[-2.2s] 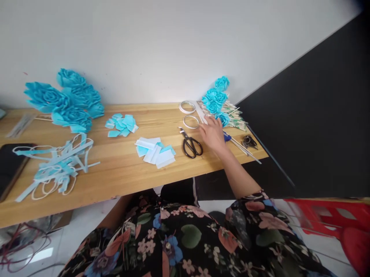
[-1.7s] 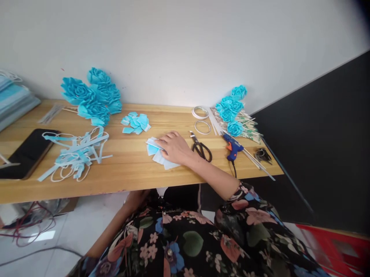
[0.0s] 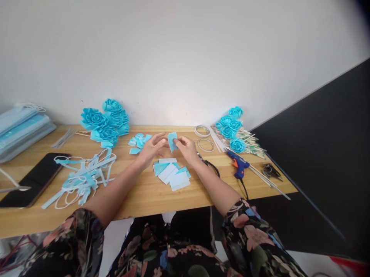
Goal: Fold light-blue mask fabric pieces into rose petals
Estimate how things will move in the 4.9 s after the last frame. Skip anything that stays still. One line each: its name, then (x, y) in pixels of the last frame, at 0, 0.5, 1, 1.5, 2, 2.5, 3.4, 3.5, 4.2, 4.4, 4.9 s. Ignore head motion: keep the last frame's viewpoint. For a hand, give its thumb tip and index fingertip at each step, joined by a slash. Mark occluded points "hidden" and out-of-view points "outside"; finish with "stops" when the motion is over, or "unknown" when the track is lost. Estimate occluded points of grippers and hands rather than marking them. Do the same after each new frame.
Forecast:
light-blue and white mask fabric piece: (172, 141) (167, 142) stops
left hand: (168, 139)/(166, 135) (164, 139)/(162, 144) (165, 140)/(164, 143) (167, 141)/(165, 144) (164, 138)/(161, 143) (166, 140)/(163, 144) (167, 143)/(167, 143) (167, 144)/(167, 143) (167, 143)/(167, 136) (166, 144)/(164, 134) (165, 141)/(162, 132)
right hand: (174, 140)/(174, 143) (173, 141)/(175, 147) (171, 143)/(169, 135) (171, 145)/(170, 135) (171, 143)/(171, 134) (170, 144)/(170, 143) (175, 142)/(172, 136) (177, 139)/(174, 132) (171, 143)/(172, 132) (176, 140)/(173, 132) (171, 143)/(170, 142)

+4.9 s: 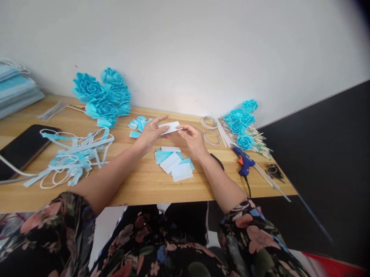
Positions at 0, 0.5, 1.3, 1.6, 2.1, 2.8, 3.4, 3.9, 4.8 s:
left hand: (172, 127)/(168, 117) (171, 129)/(168, 117) (169, 125)/(166, 115) (170, 123)/(171, 117) (170, 129)/(167, 115) (171, 128)/(169, 119) (171, 124)/(171, 117) (179, 131)/(176, 131) (174, 126)/(166, 132)

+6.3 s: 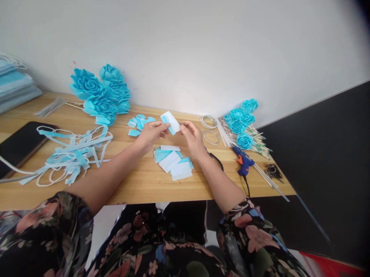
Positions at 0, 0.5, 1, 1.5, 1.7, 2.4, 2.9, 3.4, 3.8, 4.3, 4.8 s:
light-blue and white mask fabric piece: (171, 122) (168, 121) (171, 122) (172, 122) (171, 122) (172, 123) (174, 123) (175, 125) (176, 126) (177, 132) (176, 134)
left hand: (172, 125)/(169, 131) (172, 123)/(167, 130) (173, 127)/(169, 132) (175, 127)/(171, 133) (175, 128)/(171, 134) (175, 127)/(171, 135) (176, 129)/(170, 135) (173, 127)/(169, 132) (174, 127)/(170, 134) (176, 132)/(171, 139) (176, 132)/(172, 137)
right hand: (181, 127)/(179, 126) (177, 135)/(168, 127) (175, 132)/(171, 133) (177, 130)/(177, 130) (177, 129)/(178, 129) (177, 129)/(177, 120) (177, 130)/(178, 128) (175, 130)/(178, 135) (176, 129)/(177, 131) stops

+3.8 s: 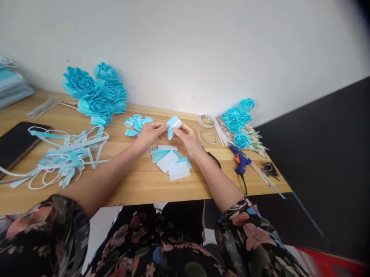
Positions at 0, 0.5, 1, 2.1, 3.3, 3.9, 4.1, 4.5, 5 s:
light-blue and white mask fabric piece: (173, 125) (175, 131) (173, 134) (169, 133) (174, 131) (173, 123) stops
right hand: (174, 129)/(174, 131) (174, 129)/(175, 130) (175, 128)/(176, 128) (176, 132)/(172, 131) (176, 127)/(177, 134) (173, 129)/(173, 131) (174, 128)/(175, 132) (180, 124)/(178, 123) (176, 128)/(177, 129)

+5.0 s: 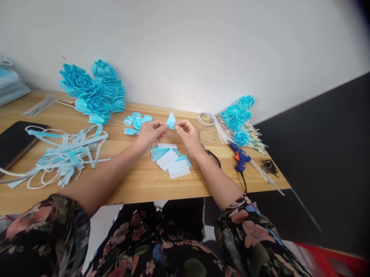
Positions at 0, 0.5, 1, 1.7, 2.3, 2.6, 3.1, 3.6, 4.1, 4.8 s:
light-blue and white mask fabric piece: (171, 122) (171, 122) (173, 124) (174, 124) (173, 126) (173, 126) (174, 125) (174, 125) (174, 129) (171, 128)

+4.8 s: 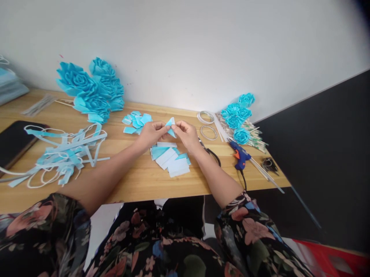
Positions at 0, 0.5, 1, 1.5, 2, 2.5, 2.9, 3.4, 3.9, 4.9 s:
right hand: (173, 125)/(175, 131) (173, 129)/(169, 125) (171, 128)/(171, 129) (172, 127)/(174, 120) (172, 126)/(172, 128) (172, 127)/(171, 120) (171, 127)/(170, 120) (171, 128)/(172, 128) (173, 127)/(169, 128) (175, 127)/(168, 127)

